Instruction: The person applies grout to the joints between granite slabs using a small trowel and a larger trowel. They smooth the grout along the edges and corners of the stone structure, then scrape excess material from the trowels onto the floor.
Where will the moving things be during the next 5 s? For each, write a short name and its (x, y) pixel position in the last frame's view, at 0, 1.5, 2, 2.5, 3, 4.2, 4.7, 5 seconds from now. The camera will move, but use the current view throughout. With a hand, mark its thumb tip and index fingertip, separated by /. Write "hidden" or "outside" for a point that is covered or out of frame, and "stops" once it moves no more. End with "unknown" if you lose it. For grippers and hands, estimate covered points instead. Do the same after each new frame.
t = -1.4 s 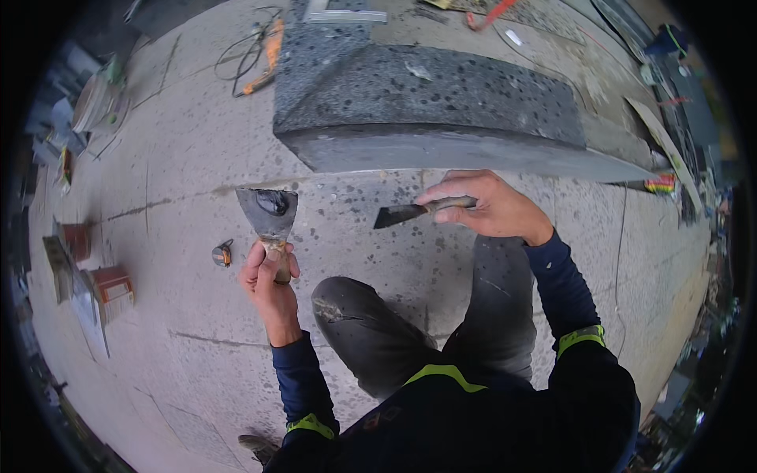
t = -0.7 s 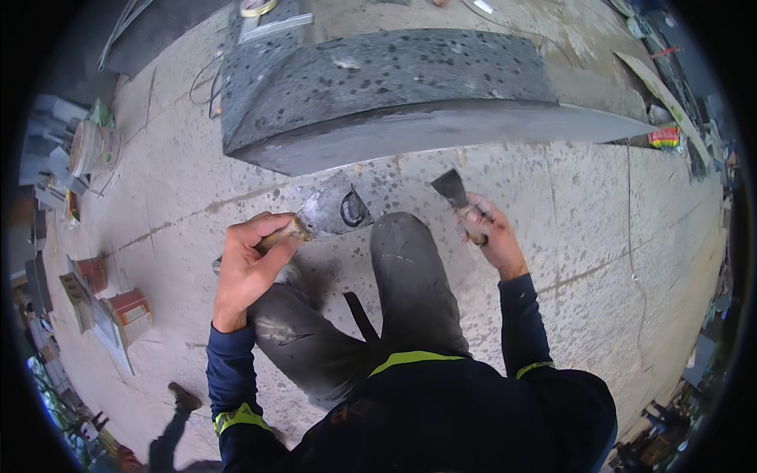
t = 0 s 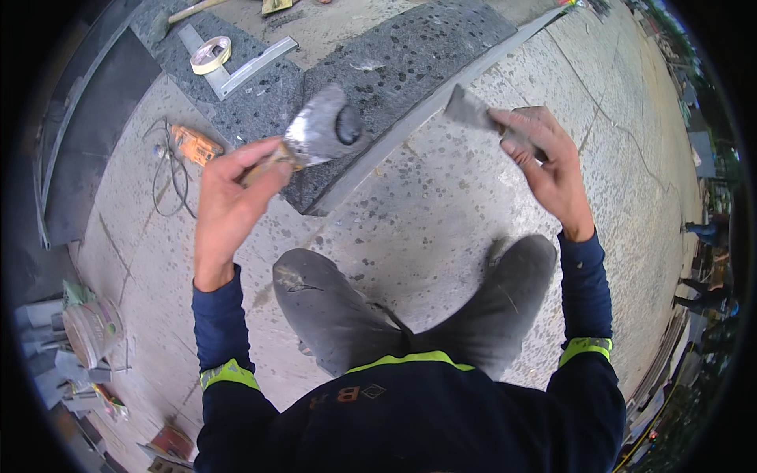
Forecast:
wide putty knife with wooden handle: (303, 144) (472, 307) (478, 315) (473, 311) (472, 307) (475, 307) (473, 297) (383, 181)
narrow putty knife with wooden handle: (494, 123) (372, 158) (340, 181) (390, 146) (382, 132) (385, 149) (379, 170) (468, 176)
left hand: (283, 169)/(287, 147) (457, 324)/(459, 299) (458, 331)/(463, 306) (451, 331)/(458, 305) (452, 327)/(458, 298) (455, 326)/(461, 297) (456, 312)/(463, 287) (372, 210)/(353, 183)
right hand: (501, 146)/(493, 120) (366, 168)/(378, 152) (337, 193)/(346, 177) (380, 157)/(395, 141) (377, 144)/(390, 127) (381, 167)/(390, 143) (386, 187)/(388, 163) (471, 190)/(475, 171)

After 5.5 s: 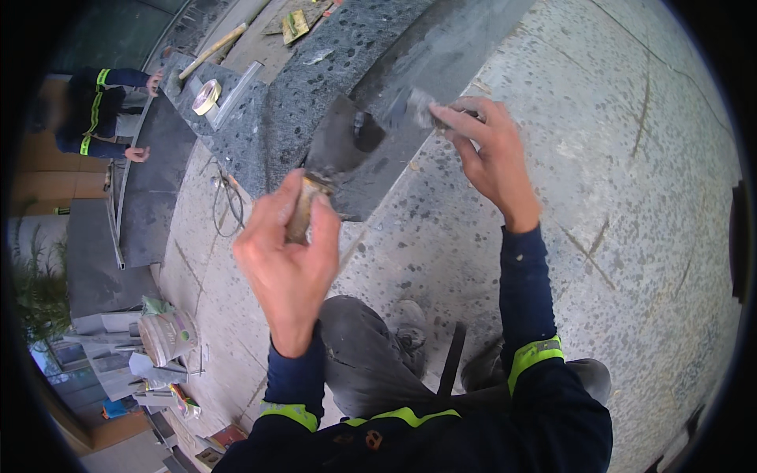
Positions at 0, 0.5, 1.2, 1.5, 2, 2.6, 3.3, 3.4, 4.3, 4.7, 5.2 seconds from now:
wide putty knife with wooden handle: (326, 163) (452, 236) (454, 237) (457, 236) (456, 238) (456, 233) (454, 233) (454, 233) (459, 235) (459, 234) (398, 173)
narrow putty knife with wooden handle: (434, 114) (383, 105) (378, 114) (400, 101) (380, 117) (397, 133) (392, 79) (391, 80) (397, 94) (391, 102) (469, 114)
left hand: (315, 200)/(295, 176) (438, 263)/(430, 229) (430, 266)/(424, 231) (434, 263)/(428, 229) (439, 265)/(430, 231) (439, 261)/(434, 228) (436, 260)/(430, 226) (437, 259)/(429, 226) (441, 261)/(433, 228) (441, 261)/(433, 228) (385, 203)/(379, 180)
right hand: (455, 136)/(434, 109) (383, 121)/(388, 94) (383, 131)/(380, 104) (408, 125)/(404, 94) (389, 136)/(380, 106) (406, 147)/(393, 117) (392, 96)/(394, 70) (392, 98)/(394, 72) (402, 114)/(396, 83) (399, 123)/(392, 93) (472, 137)/(467, 108)

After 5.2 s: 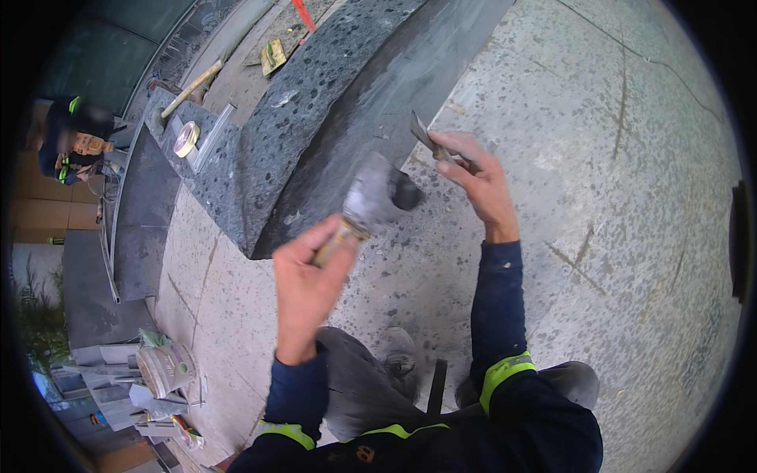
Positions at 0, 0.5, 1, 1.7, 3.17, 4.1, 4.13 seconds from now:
wide putty knife with wooden handle: (364, 213) (379, 194) (383, 174) (405, 221) stops
narrow putty knife with wooden handle: (434, 144) (498, 129) (470, 122) (395, 100) (383, 97) (366, 117) (365, 117)
left hand: (353, 244)/(347, 221) (363, 229)/(365, 197) (376, 205)/(355, 180) (391, 248)/(386, 225) (392, 244)/(388, 216) stops
right hand: (439, 168)/(431, 138) (523, 144)/(499, 114) (526, 141)/(478, 122) (393, 116)/(397, 85) (390, 117)/(384, 85) (363, 137)/(367, 105) (362, 137)/(366, 105)

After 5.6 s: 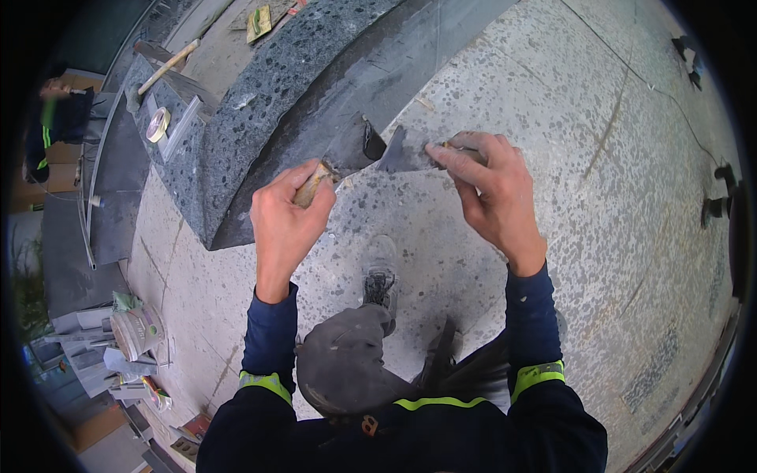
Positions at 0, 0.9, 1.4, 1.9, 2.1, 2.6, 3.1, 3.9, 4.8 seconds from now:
wide putty knife with wooden handle: (338, 163) (372, 190) (369, 188) (371, 183) (371, 183) (371, 184) (370, 184) (378, 181) (389, 149)
narrow putty knife with wooden handle: (426, 154) (387, 58) (378, 51) (402, 52) (393, 49) (381, 61) (375, 71) (440, 151) (472, 84)
left hand: (323, 185)/(314, 165) (356, 208)/(354, 189) (353, 206)/(352, 185) (356, 200)/(354, 183) (355, 201)/(353, 184) (355, 202)/(352, 183) (353, 201)/(352, 182) (357, 201)/(362, 179) (368, 169)/(367, 150)
right hand: (463, 173)/(434, 151) (383, 72)/(392, 50) (375, 65)/(381, 44) (398, 71)/(402, 47) (391, 65)/(395, 42) (383, 80)/(385, 55) (380, 91)/(379, 64) (464, 167)/(446, 142) (467, 107)/(477, 79)

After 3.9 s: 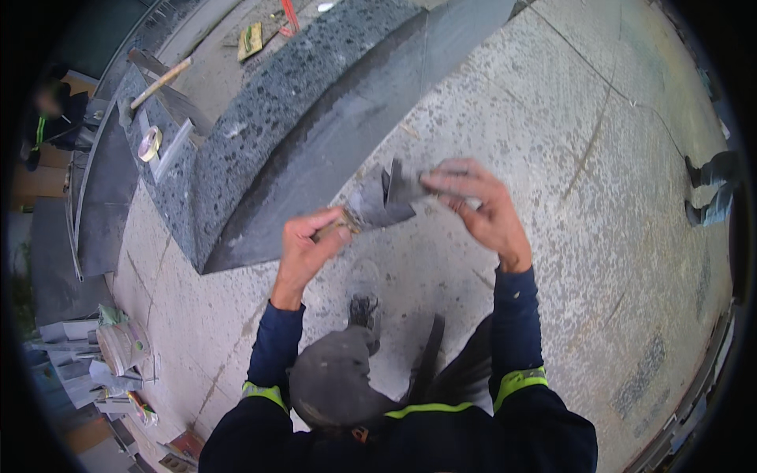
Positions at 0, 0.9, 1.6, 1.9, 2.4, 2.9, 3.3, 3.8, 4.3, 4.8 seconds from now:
wide putty knife with wooden handle: (363, 213) (373, 183) (366, 227) (362, 224) (366, 221) (368, 221) (345, 183) (346, 169) (351, 189) (349, 193)
narrow putty knife with wooden handle: (422, 186) (454, 117) (391, 65) (387, 63) (398, 78) (394, 68) (399, 108) (398, 146) (387, 86) (376, 71)
left hand: (343, 232)/(348, 210) (353, 202)/(353, 183) (348, 238)/(346, 223) (346, 236)/(344, 220) (348, 233)/(346, 217) (350, 233)/(348, 217) (333, 202)/(334, 190) (333, 186)/(323, 168) (337, 205)/(331, 190) (334, 208)/(329, 193)
right hand: (444, 201)/(428, 179) (449, 139)/(459, 111) (384, 77)/(394, 57) (380, 76)/(391, 56) (399, 93)/(402, 70) (394, 88)/(396, 64) (409, 122)/(397, 101) (435, 160)/(405, 146) (381, 99)/(391, 76) (370, 89)/(380, 68)

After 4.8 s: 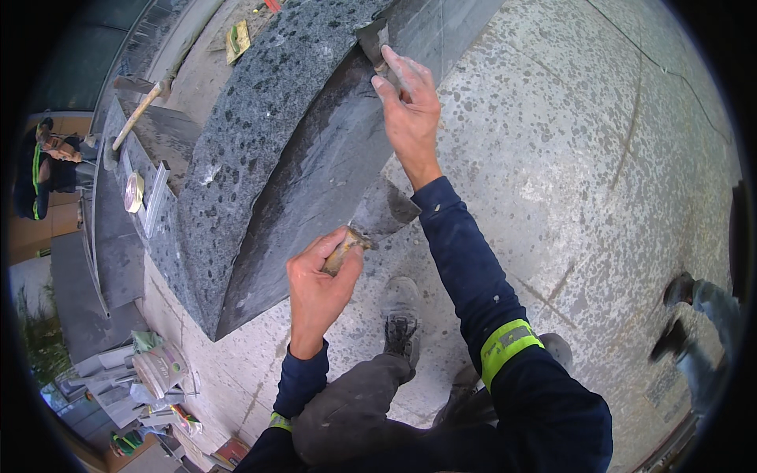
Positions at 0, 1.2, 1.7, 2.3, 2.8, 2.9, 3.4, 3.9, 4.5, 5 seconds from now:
wide putty knife with wooden handle: (370, 227) (373, 225) (371, 226) (367, 228) (369, 228) (370, 228) (221, 243) hidden hidden (685, 124)
narrow putty knife with wooden handle: (382, 58) (389, 76) (392, 92) (375, 77) (373, 102) (379, 115) outside hidden hidden outside
left hand: (353, 250)/(345, 229) (358, 249)/(349, 228) (355, 252)/(348, 230) (351, 252)/(344, 231) (353, 253)/(346, 232) (353, 253)/(346, 233) (198, 281)/(216, 230) unknown
right hand: (378, 84)/(386, 53) (395, 103)/(392, 68) (399, 113)/(393, 81) (371, 101)/(376, 69) (377, 124)/(375, 91) (391, 137)/(385, 104) (553, 14)/outside unknown

